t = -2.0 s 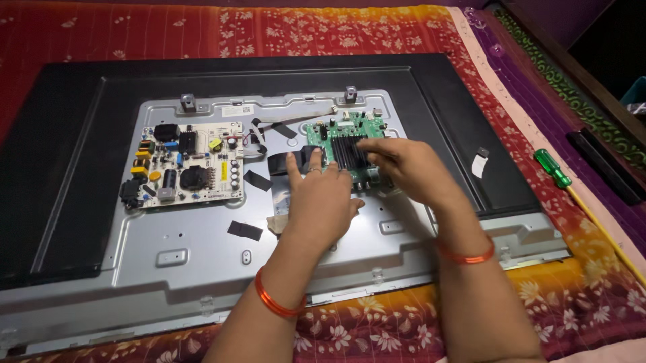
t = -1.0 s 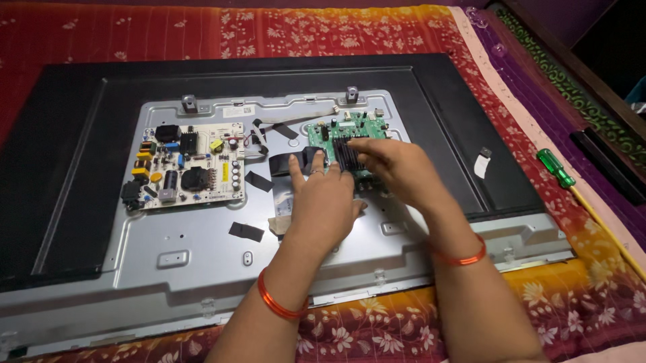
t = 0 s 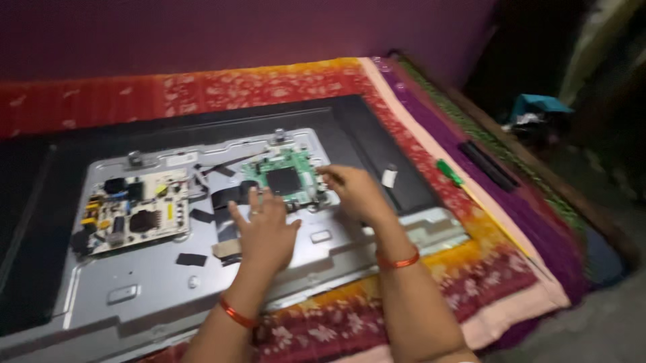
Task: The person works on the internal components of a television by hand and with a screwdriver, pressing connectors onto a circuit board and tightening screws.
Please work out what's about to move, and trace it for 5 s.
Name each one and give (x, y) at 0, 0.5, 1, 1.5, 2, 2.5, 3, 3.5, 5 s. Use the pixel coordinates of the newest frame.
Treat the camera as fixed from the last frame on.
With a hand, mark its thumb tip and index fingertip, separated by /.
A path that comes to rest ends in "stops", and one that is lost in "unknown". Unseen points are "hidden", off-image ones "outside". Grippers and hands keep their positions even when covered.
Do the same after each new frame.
small green-handled brush tool: (325, 174) (373, 277) (376, 285) (380, 280) (381, 283) (378, 270) (375, 242) (368, 262) (318, 179)
left hand: (299, 220)/(278, 193) (314, 245)/(298, 220) (325, 287)/(312, 260) (321, 284)/(308, 255) (333, 295)/(311, 258) (316, 279)/(290, 250) (355, 306)/(324, 282) (320, 265)/(312, 250) (305, 231)/(293, 197)
right hand: (326, 180)/(320, 169) (375, 294)/(369, 274) (368, 305)/(365, 287) (372, 302)/(368, 286) (373, 303)/(369, 287) (371, 293)/(366, 276) (368, 272)/(367, 249) (370, 281)/(367, 262) (315, 183)/(312, 173)

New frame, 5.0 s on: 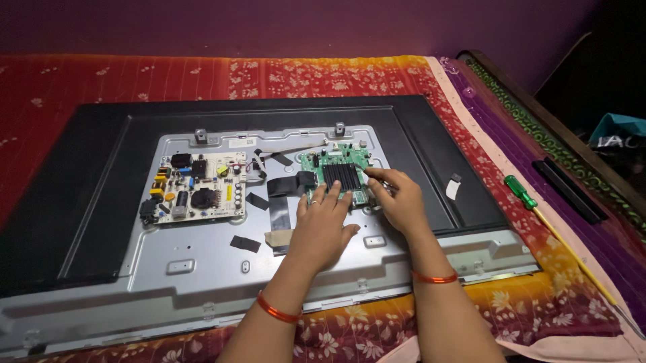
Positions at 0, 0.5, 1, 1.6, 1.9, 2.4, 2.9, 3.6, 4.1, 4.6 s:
small green-handled brush tool: (376, 177) (368, 183) (371, 195) (364, 179) (361, 182) (362, 184) (378, 184) (361, 196) (358, 174) (362, 185)
right hand: (373, 182)/(370, 171) (366, 191)/(364, 179) (367, 198)/(368, 189) (364, 189)/(362, 174) (361, 191)/(357, 175) (363, 191)/(358, 175) (380, 197)/(374, 180) (371, 204)/(359, 190) (361, 189)/(355, 171) (365, 196)/(358, 179)

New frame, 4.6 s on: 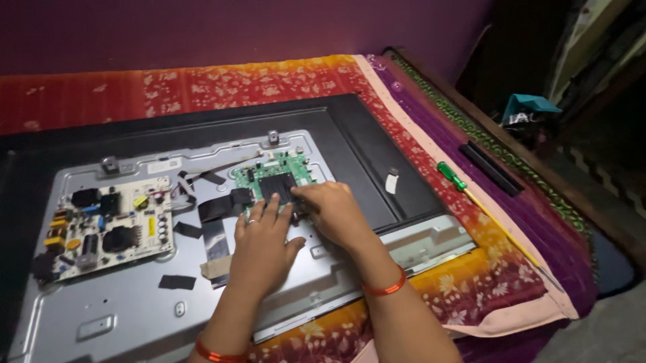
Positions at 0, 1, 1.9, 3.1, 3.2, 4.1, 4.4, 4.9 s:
small green-handled brush tool: (299, 195) (311, 202) (319, 187) (317, 190) (319, 183) (292, 191) (306, 209) (290, 195)
left hand: (302, 241)/(287, 204) (295, 214)/(287, 210) (299, 223)/(300, 212) (285, 218)/(278, 206) (287, 221)/(274, 202) (294, 234)/(276, 205) stops
right hand: (304, 206)/(294, 190) (323, 199)/(312, 198) (329, 179)/(322, 169) (326, 187)/(315, 189) (328, 185)/(318, 180) (295, 204)/(289, 185) (308, 215)/(301, 201) (294, 209)/(287, 189)

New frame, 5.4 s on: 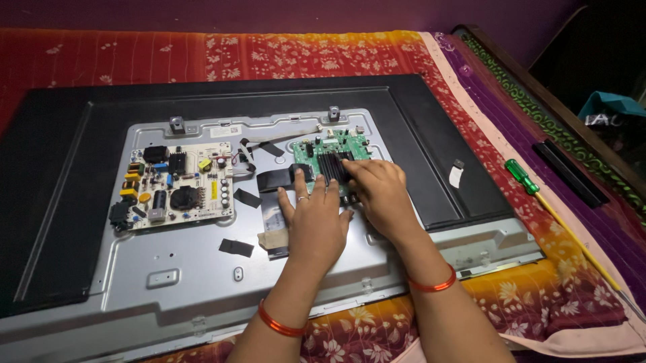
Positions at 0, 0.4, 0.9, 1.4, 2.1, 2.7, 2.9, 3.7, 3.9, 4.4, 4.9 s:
small green-handled brush tool: (347, 169) (346, 170) (358, 186) (361, 193) (358, 190) (410, 159) (396, 167) (376, 169) stops
left hand: (349, 214)/(333, 182) (348, 215)/(333, 182) (350, 213)/(333, 182) (339, 198)/(336, 182) (342, 190)/(339, 183) (355, 202)/(342, 171) (361, 218)/(348, 179) (364, 225)/(348, 185) stops
right hand: (355, 185)/(345, 163) (347, 182)/(343, 165) (366, 189)/(359, 180) (374, 193)/(365, 188) (366, 199)/(364, 187) (395, 160)/(396, 156) (389, 164)/(388, 157) (381, 171)/(376, 161) stops

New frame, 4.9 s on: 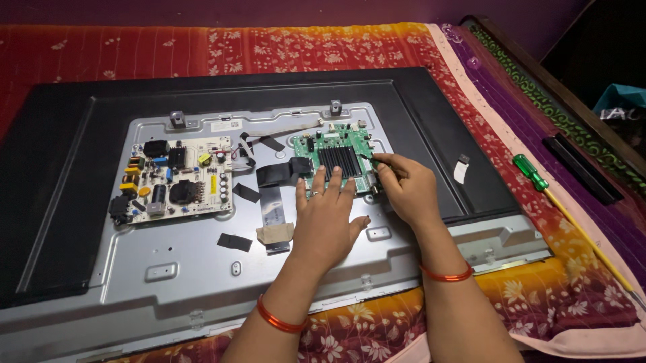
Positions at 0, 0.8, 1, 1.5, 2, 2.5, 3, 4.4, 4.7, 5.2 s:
small green-handled brush tool: (378, 163) (376, 163) (377, 163) (375, 164) (382, 156) (377, 173) (335, 184) (357, 167) stops
black flat ribbon cable: (270, 176) (270, 176) (270, 176) (270, 176) (270, 176) (270, 176) (270, 176) (270, 176) (297, 171) (297, 168)
left hand: (366, 221)/(350, 181) (366, 220)/(349, 181) (366, 221)/(350, 181) (366, 221)/(349, 181) (364, 220)/(349, 180) (308, 192)/(310, 175) (295, 196)/(297, 193) (296, 189)/(299, 179) (302, 185)/(298, 169) (308, 181)/(306, 162)
right hand: (382, 166)/(378, 156) (381, 166)/(378, 157) (381, 166)/(377, 156) (380, 167)/(377, 156) (386, 163)/(381, 152) (385, 169)/(375, 166) (341, 190)/(337, 178) (363, 171)/(358, 159) stops

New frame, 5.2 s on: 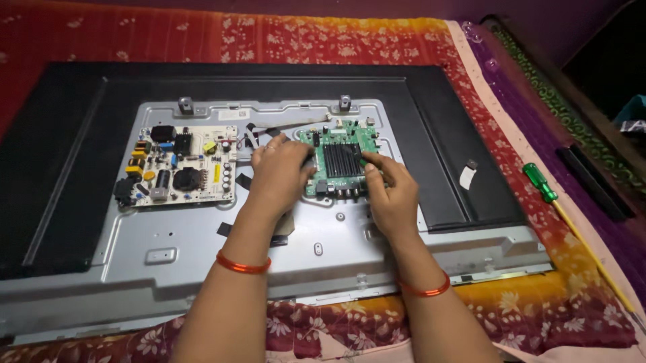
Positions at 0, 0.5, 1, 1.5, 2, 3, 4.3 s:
small green-handled brush tool: (365, 161) (365, 162) (365, 162) (365, 163) (363, 164) (335, 172) (331, 176)
left hand: (313, 172)/(312, 152) (311, 173)/(305, 158) (307, 171)/(306, 161) (307, 171)/(306, 163) (310, 169)/(308, 165) (305, 171)/(314, 166) (299, 177)/(315, 168)
right hand: (371, 167)/(367, 153) (372, 167)/(367, 153) (371, 167)/(366, 154) (371, 167)/(366, 156) (368, 169)/(363, 157) (345, 177)/(340, 166) (338, 183)/(334, 172)

